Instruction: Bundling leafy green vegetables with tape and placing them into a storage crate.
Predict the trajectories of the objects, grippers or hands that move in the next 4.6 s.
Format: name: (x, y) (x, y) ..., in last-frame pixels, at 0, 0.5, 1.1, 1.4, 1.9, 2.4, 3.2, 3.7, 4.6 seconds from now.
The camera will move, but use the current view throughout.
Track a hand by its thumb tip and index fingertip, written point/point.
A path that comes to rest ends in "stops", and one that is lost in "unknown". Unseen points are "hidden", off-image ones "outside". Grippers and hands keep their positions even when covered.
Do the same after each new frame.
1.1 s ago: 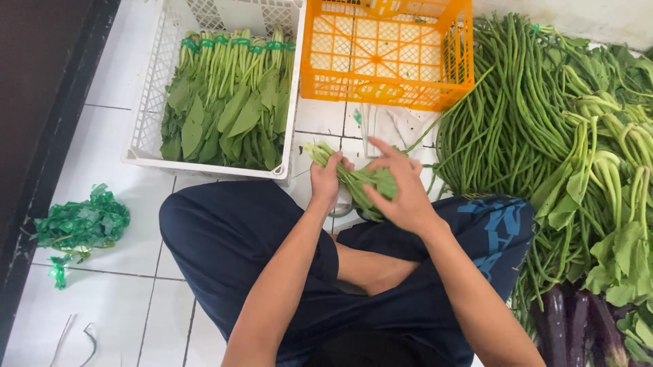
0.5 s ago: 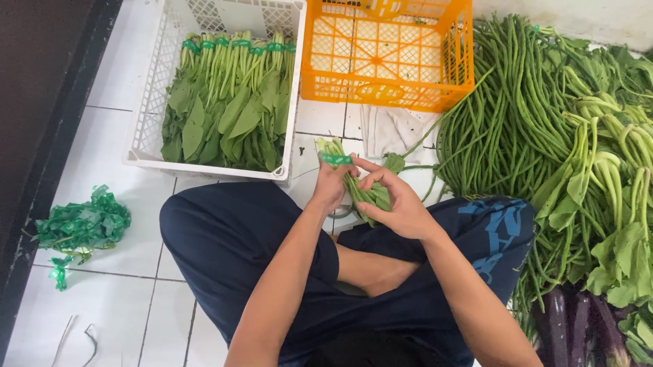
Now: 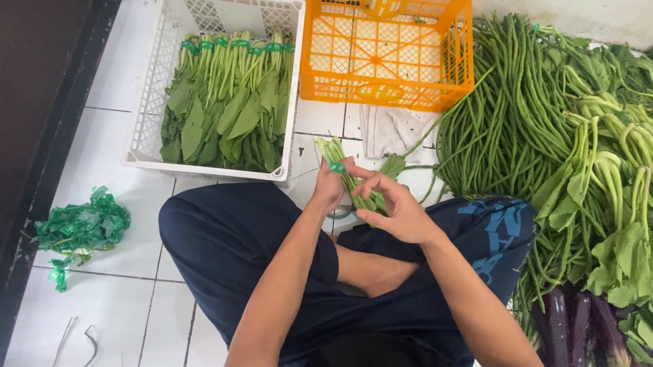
bunch of leafy greens: (354, 186) (353, 186) (355, 188) (356, 189) (362, 194) (363, 203) (368, 205) (369, 203) (368, 192)
strip of green tape: (338, 167) (336, 160) (339, 155) (340, 153) (345, 156) (344, 171) (346, 180) (346, 177) (348, 160)
left hand: (347, 161)/(338, 154) (348, 160)/(355, 159) (348, 159)/(345, 164) (350, 160)/(347, 165) (355, 171)/(351, 160) (360, 185)/(353, 140) (368, 193)/(366, 144) (370, 189)/(361, 138) (358, 173)/(341, 140)
right hand: (354, 211)/(364, 201) (359, 201)/(368, 192) (366, 193)/(376, 184) (367, 190)/(377, 181) (370, 175)/(380, 169) (359, 167)/(375, 165) (354, 168)/(368, 168) (360, 163)/(374, 167) (331, 156)/(352, 124)

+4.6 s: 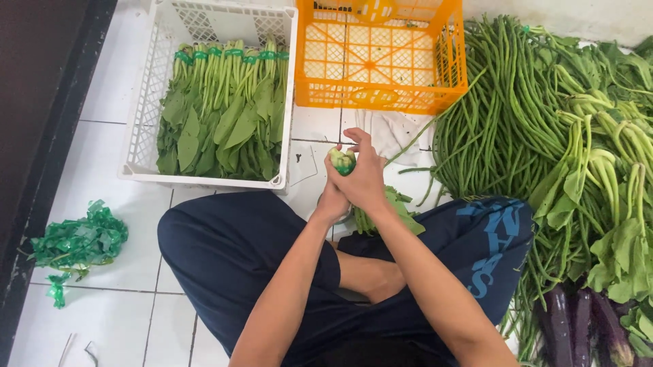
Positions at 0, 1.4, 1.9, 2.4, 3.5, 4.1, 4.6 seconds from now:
bunch of leafy greens: (366, 198) (365, 192) (361, 191) (354, 137) (267, 108) (278, 112) (275, 112)
strip of green tape: (345, 167) (347, 160) (344, 156) (355, 55) (276, 40) (284, 52) (285, 52)
left hand: (355, 180)/(337, 147) (330, 160)/(352, 153) (325, 158)/(341, 153) (363, 166)/(321, 121) (260, 85)/(254, 100) (277, 110)/(267, 101) (273, 113)/(285, 106)
right hand: (328, 163)/(347, 131) (343, 197)/(355, 155) (346, 192)/(343, 172) (327, 102)/(336, 104) (266, 113)/(277, 82) (294, 185)/(299, 150) (390, 208)/(395, 186)

